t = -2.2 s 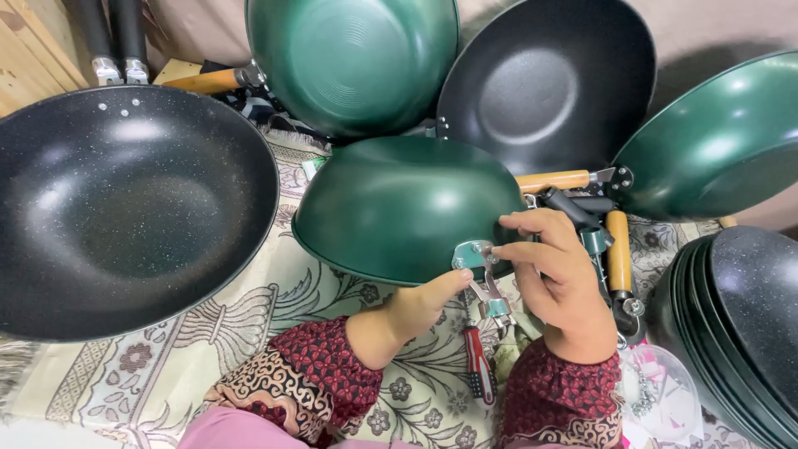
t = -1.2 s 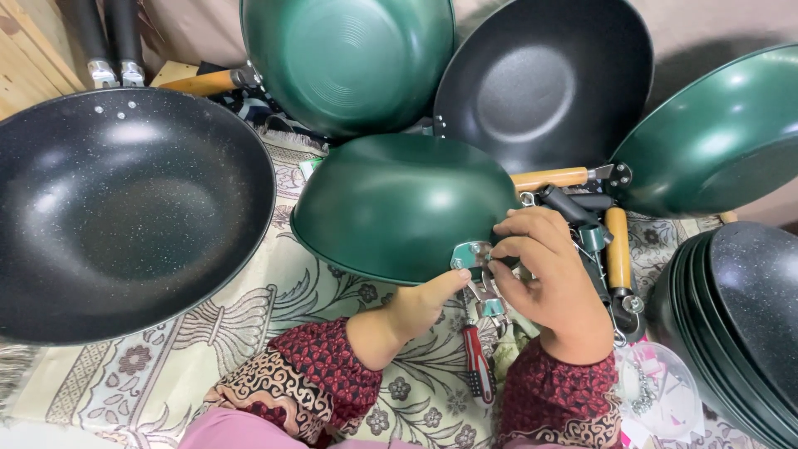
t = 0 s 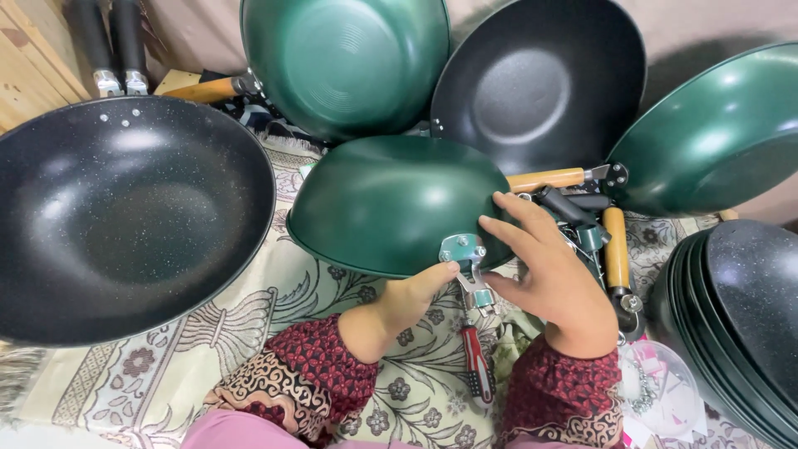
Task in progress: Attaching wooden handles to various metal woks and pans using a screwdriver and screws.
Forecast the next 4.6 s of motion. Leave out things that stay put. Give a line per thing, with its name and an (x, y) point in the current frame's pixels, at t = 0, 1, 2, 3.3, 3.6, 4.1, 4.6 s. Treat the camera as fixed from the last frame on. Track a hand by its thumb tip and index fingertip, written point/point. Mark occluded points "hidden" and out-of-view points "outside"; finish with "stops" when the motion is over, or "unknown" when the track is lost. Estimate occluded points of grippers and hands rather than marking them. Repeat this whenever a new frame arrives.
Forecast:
small green wok with black speckled interior and metal bracket: (399, 206) (415, 209) (416, 211) (433, 216) (432, 216) (430, 218) (431, 223)
left hand: (457, 282)/(453, 246) (412, 292)/(461, 230) (428, 298)/(469, 237) (423, 302)/(468, 250) (420, 304)/(468, 253) (417, 296)/(481, 269) (421, 303)/(483, 276)
right hand: (488, 276)/(483, 222) (513, 264)/(496, 216) (493, 264)/(493, 251) (467, 283)/(474, 274) (509, 296)/(501, 279) (606, 366)/(595, 350) (541, 384)/(543, 374)

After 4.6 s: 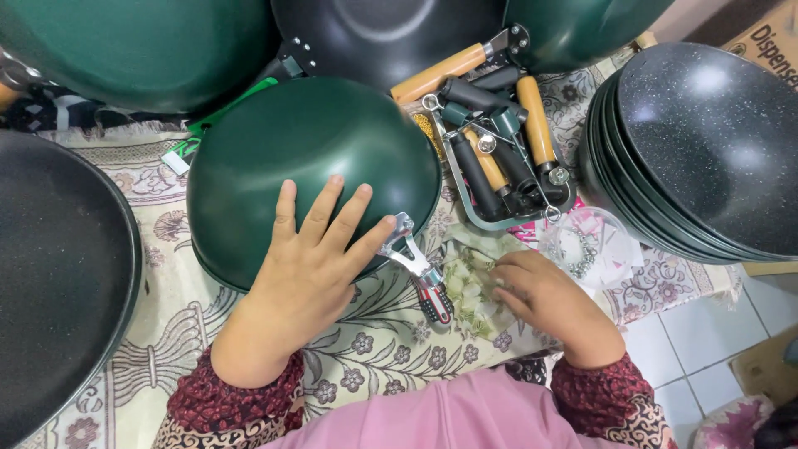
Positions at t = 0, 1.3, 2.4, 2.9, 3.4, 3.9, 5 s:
small green wok with black speckled interior and metal bracket: (314, 182) (310, 175) (310, 173) (310, 178) (306, 178) (291, 184) (283, 179)
screwdriver with American flag handle: (431, 297) (431, 297) (431, 297) (431, 297) (431, 297) hidden (518, 250)
left hand: (340, 270)/(391, 223) (339, 254)/(388, 219) (338, 257)/(388, 217) (336, 261)/(386, 220) (320, 268)/(374, 221) (316, 265)/(368, 222) (318, 231)/(359, 216)
right hand: (491, 291)/(491, 281) (544, 222)/(544, 221) (534, 223)/(532, 215) (579, 217)/(580, 214) (500, 262)/(501, 251) (432, 313)/(439, 304) (565, 264)/(568, 245)

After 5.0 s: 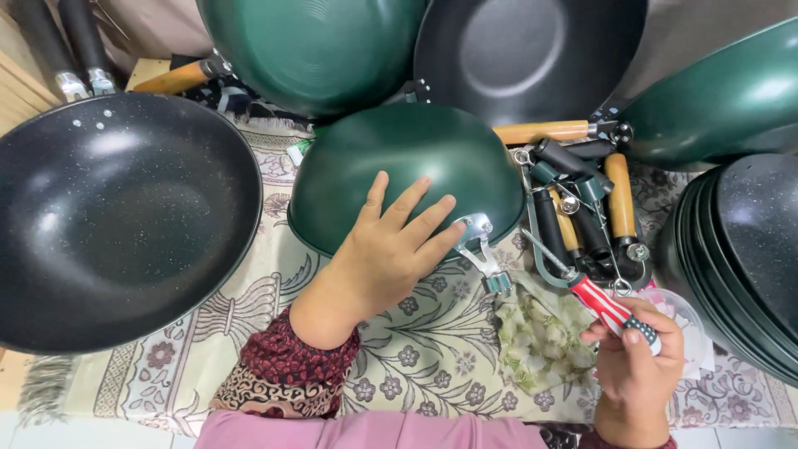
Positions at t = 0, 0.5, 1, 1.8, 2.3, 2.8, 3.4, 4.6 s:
small green wok with black speckled interior and metal bracket: (405, 185) (423, 203) (412, 216) (434, 197) (386, 232) (378, 230) (393, 242) (393, 231)
screwdriver with American flag handle: (596, 298) (545, 318) (494, 352) (494, 352) (494, 352) (494, 352) (494, 352) (513, 319)
left hand: (418, 234)/(458, 230) (418, 266)/(464, 252) (436, 288)/(461, 285) (431, 361)/(398, 323) (390, 357)/(335, 294) (372, 353)/(312, 292) (371, 364)/(355, 314) (368, 344)/(392, 330)
right hand: (630, 334)/(637, 316) (535, 336)/(543, 318) (531, 278)/(509, 259) (509, 318)/(493, 283) (458, 338)/(457, 333) (422, 349)/(420, 340) (441, 361)/(404, 346) (508, 346)/(516, 309)

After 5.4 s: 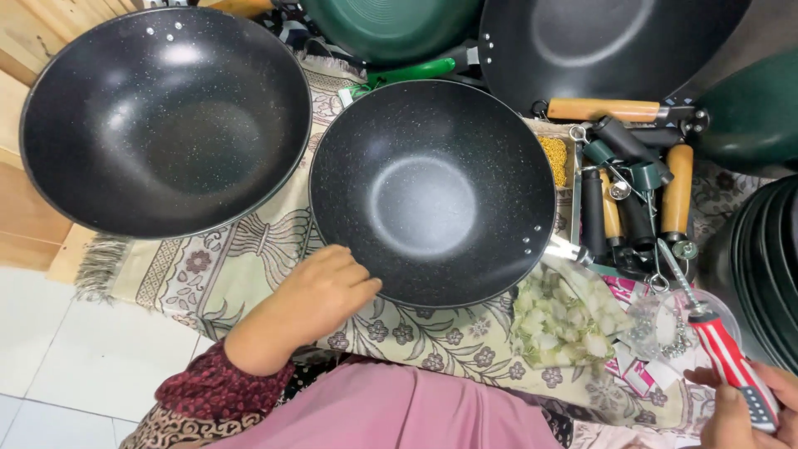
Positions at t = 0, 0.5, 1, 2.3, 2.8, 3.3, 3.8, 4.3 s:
small green wok with black speckled interior and metal bracket: (431, 192) (431, 219) (443, 243) (472, 240) (466, 239) stops
screwdriver with American flag handle: (717, 343) (736, 322) (661, 282) (466, 147) (429, 148) stops
left hand: (367, 291)/(379, 283) (337, 332)/(369, 279) (462, 401)/(501, 383) (413, 148)/(414, 114) (401, 145)/(413, 130) stops
right hand: (725, 385)/(754, 358) (749, 374)/(741, 342) (659, 332)/(678, 300) (508, 193)/(512, 161) (476, 198)/(477, 171) stops

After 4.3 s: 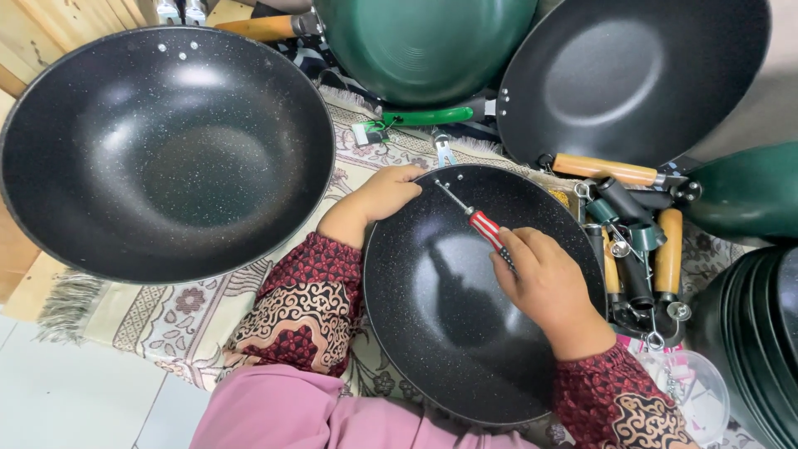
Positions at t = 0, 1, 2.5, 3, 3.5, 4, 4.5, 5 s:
screwdriver with American flag handle: (483, 224) (483, 231) (494, 230) (490, 234) (490, 229) (495, 229) (505, 233) (508, 225)
left hand: (422, 192)/(436, 178) (424, 195)/(439, 181) (414, 205)/(444, 175) stops
right hand: (495, 255)/(500, 232) (493, 262)/(501, 243) (505, 256)/(512, 238) (508, 268)/(503, 253) (500, 261)/(506, 240) (510, 249)/(514, 233) (511, 254)/(525, 233) (518, 251)/(527, 231)

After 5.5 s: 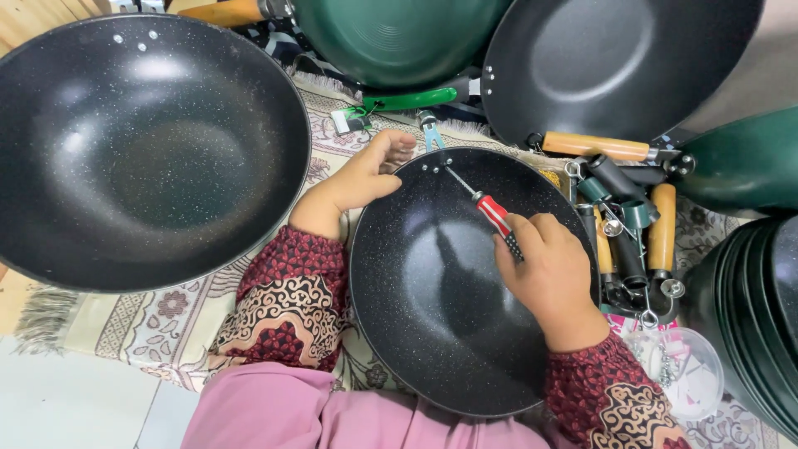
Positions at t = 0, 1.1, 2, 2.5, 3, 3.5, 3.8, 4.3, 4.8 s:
small green wok with black speckled interior and metal bracket: (473, 281) (473, 281) (474, 281) (474, 281) (473, 280) (468, 273) (472, 261) (485, 274) (478, 274)
screwdriver with American flag handle: (490, 211) (498, 207) (488, 212) (491, 208) (487, 208) (534, 208) (662, 287) (631, 349) hidden
left hand: (396, 181)/(413, 139) (445, 162)/(452, 164) (450, 158)/(452, 164) (449, 158)/(452, 163) (450, 158)/(451, 163) (443, 157)/(446, 158) (406, 161)/(427, 156) (396, 264)/(405, 221) (380, 281)/(355, 219)
right hand: (501, 236)/(509, 216) (509, 233)/(516, 213) (505, 243)/(501, 236) (497, 239)/(501, 226) (494, 237)/(505, 218) (548, 230)/(552, 211) (689, 331)/(695, 311) (647, 382)/(653, 367) (555, 343)/(568, 336)

